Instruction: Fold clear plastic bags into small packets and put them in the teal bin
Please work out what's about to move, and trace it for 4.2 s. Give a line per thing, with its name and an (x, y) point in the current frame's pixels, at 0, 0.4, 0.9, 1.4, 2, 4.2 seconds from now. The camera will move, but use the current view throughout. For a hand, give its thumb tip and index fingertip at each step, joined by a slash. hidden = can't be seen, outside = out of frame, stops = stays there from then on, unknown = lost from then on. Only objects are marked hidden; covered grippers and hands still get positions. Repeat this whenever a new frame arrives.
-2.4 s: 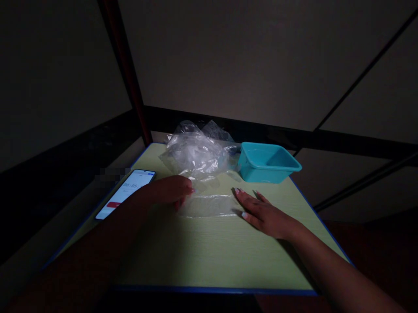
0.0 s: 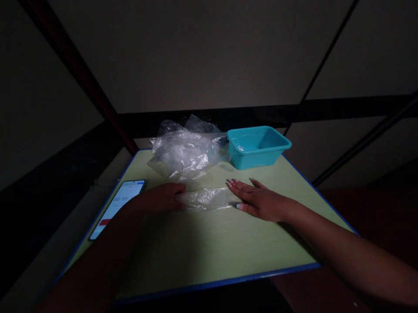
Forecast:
folded clear plastic bag: (208, 198) (207, 199) (213, 195) (230, 193) (232, 197) (234, 192)
left hand: (184, 208)/(180, 202) (185, 196)/(185, 192) (198, 186)/(199, 181) (239, 177)/(236, 170) (249, 183)/(243, 175) (238, 184)/(239, 181)
right hand: (237, 207)/(226, 185) (237, 207)/(229, 182) (236, 203)/(228, 180) (248, 177)/(230, 174) (238, 191)/(231, 169) unknown

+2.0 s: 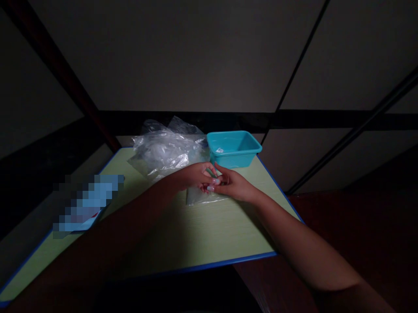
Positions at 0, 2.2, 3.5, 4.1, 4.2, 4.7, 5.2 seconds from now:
folded clear plastic bag: (203, 195) (207, 190) (213, 191) (214, 191) (214, 191) (213, 190) (209, 193)
left hand: (219, 182)/(216, 175) (211, 184)/(214, 181) (210, 194)/(214, 180) (210, 198)/(216, 180) (210, 199)/(217, 181) (210, 202)/(218, 183) (209, 187)/(216, 171)

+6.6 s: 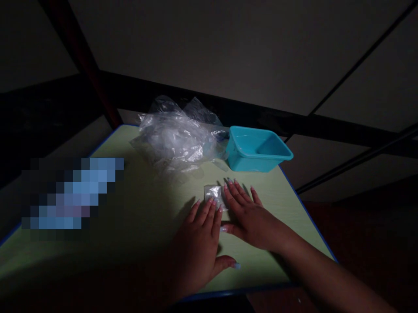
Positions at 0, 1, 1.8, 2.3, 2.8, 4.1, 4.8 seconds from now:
folded clear plastic bag: (219, 196) (227, 199) (228, 199) (228, 198) (229, 198) (225, 196) (218, 196)
left hand: (240, 265)/(223, 211) (233, 242)/(235, 208) (230, 239)/(236, 211) (230, 238)/(236, 210) (231, 238)/(236, 210) (234, 239)/(231, 207) (232, 238)/(223, 208)
right hand: (221, 225)/(222, 187) (249, 187)/(253, 191) (242, 191)/(245, 190) (244, 188)/(245, 191) (244, 191)/(249, 194) (244, 184)/(239, 178) (221, 209)/(221, 184)

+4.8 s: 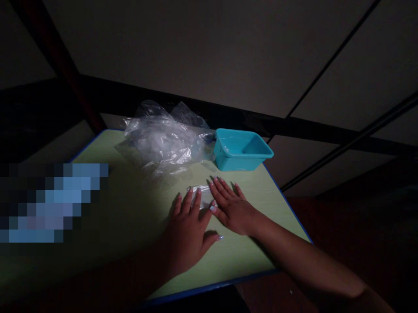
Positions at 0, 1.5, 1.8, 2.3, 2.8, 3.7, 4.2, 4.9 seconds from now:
left hand: (221, 234)/(213, 207) (214, 220)/(199, 193) (213, 222)/(199, 194) (213, 233)/(199, 195) (213, 230)/(197, 195) (212, 228)/(198, 193) (218, 233)/(212, 196) (205, 232)/(208, 202)
right hand: (211, 208)/(210, 184) (210, 210)/(211, 184) (209, 207)/(207, 183) (204, 212)/(204, 185) (213, 200)/(224, 177) (215, 201)/(223, 178) (204, 219)/(203, 191) (212, 206)/(216, 178)

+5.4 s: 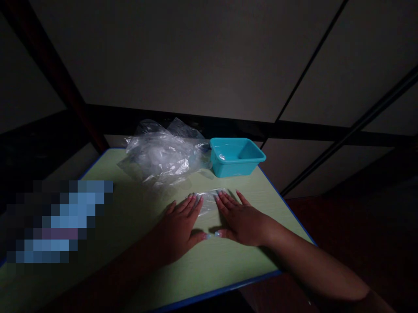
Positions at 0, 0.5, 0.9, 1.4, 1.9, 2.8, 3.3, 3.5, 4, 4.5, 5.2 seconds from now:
folded clear plastic bag: (209, 201) (204, 203) (204, 202) (202, 204) (201, 202) (200, 203) (201, 202) (202, 203) (206, 199) (207, 205) (202, 204)
left hand: (203, 233)/(204, 203) (203, 225)/(202, 203) (204, 233)/(204, 206) (203, 242)/(207, 210) (204, 243)/(208, 210) (207, 243)/(207, 210) (207, 244)/(208, 209) (207, 244)/(208, 209) (208, 233)/(208, 204) (209, 232)/(205, 201) (189, 209)/(181, 220)
right hand: (213, 234)/(215, 198) (206, 224)/(200, 196) (206, 229)/(201, 198) (210, 208)/(208, 186) (210, 213)/(205, 191) (209, 212)/(202, 189) (211, 210)/(204, 190) (216, 206)/(210, 185) (214, 207)/(212, 183) (214, 219)/(208, 193) (214, 215)/(210, 189)

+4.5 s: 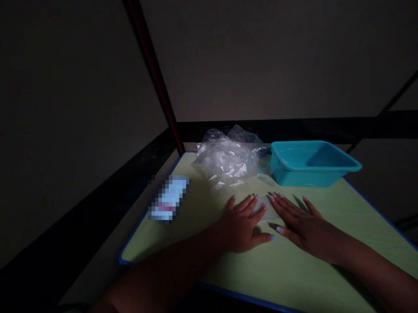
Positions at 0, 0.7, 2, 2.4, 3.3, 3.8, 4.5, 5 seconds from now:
left hand: (275, 240)/(268, 206) (253, 210)/(243, 219) (254, 241)/(263, 235) (257, 223)/(266, 212) (256, 210)/(253, 215) (261, 231)/(248, 237) (262, 223)/(266, 226) (262, 211)/(274, 212)
right hand: (278, 228)/(270, 199) (278, 224)/(272, 195) (279, 226)/(272, 196) (278, 228)/(271, 197) (277, 250)/(260, 210) (277, 247)/(261, 214) (274, 236)/(261, 203) (274, 217)/(269, 218)

